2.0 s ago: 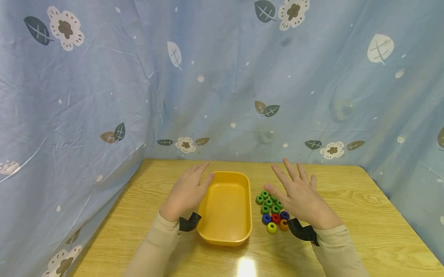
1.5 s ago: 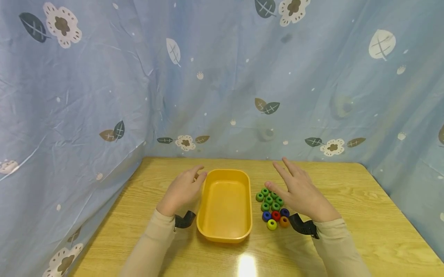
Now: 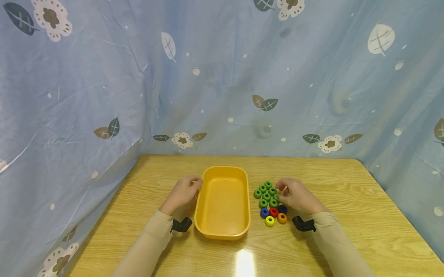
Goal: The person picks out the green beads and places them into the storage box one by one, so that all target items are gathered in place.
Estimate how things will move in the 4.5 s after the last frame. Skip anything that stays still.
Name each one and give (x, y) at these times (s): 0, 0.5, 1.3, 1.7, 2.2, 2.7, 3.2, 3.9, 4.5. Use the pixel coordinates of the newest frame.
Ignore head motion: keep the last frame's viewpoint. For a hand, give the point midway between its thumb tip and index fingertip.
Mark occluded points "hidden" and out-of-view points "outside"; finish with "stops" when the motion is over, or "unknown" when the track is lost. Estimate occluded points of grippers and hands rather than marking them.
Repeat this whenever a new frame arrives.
green bead: (277, 198) (277, 197) (278, 193) (277, 190) (272, 188) (258, 184) (234, 173) (216, 177) (209, 183)
right hand: (278, 195) (278, 198) (278, 197) (275, 193) (271, 190) (256, 186) (231, 176) (214, 179) (207, 186)

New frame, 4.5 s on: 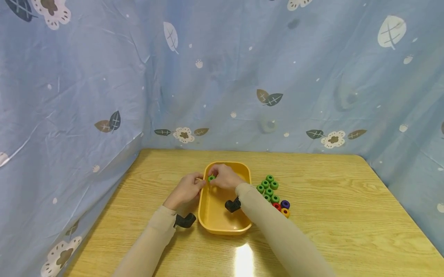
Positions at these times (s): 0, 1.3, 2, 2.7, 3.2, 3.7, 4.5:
right hand: (210, 181) (212, 181) (228, 170) (254, 171) (265, 178) (272, 186) (274, 195)

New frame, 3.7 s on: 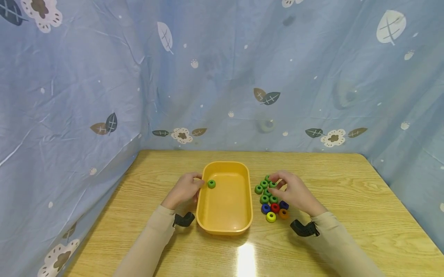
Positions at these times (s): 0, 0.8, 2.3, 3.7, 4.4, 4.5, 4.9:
green bead: (273, 199) (274, 196) (277, 195) (273, 190) (258, 185) (252, 184) (237, 175)
right hand: (270, 187) (273, 196) (276, 196) (272, 194) (255, 188) (250, 187) (235, 178)

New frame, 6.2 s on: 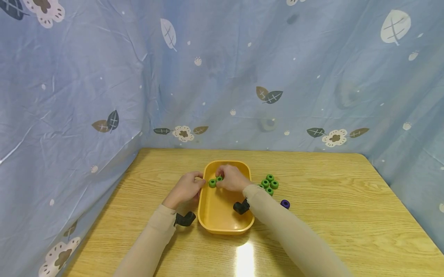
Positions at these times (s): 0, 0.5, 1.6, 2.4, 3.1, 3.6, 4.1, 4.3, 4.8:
right hand: (218, 182) (218, 185) (220, 178) (242, 177) (261, 187) (264, 195) (264, 198) stops

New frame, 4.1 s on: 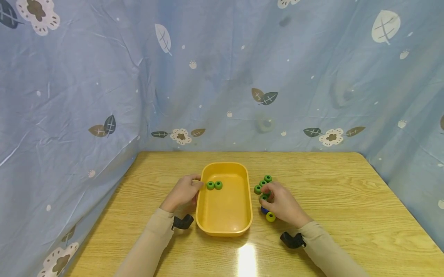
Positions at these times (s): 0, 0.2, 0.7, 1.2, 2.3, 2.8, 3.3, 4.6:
green bead: (264, 198) (263, 198) (263, 198) (261, 201) (261, 197) (261, 196) (257, 195) (223, 179)
right hand: (262, 199) (261, 201) (260, 201) (259, 204) (259, 199) (259, 200) (255, 198) (220, 183)

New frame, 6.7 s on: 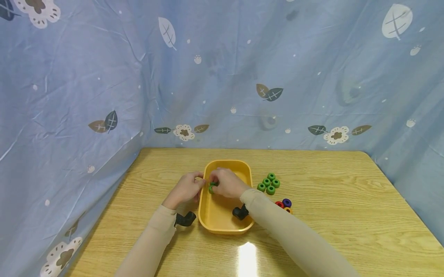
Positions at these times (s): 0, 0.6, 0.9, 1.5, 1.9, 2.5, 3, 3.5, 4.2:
right hand: (211, 187) (219, 174) (225, 175) (241, 180) (254, 180) (268, 186) (271, 191) stops

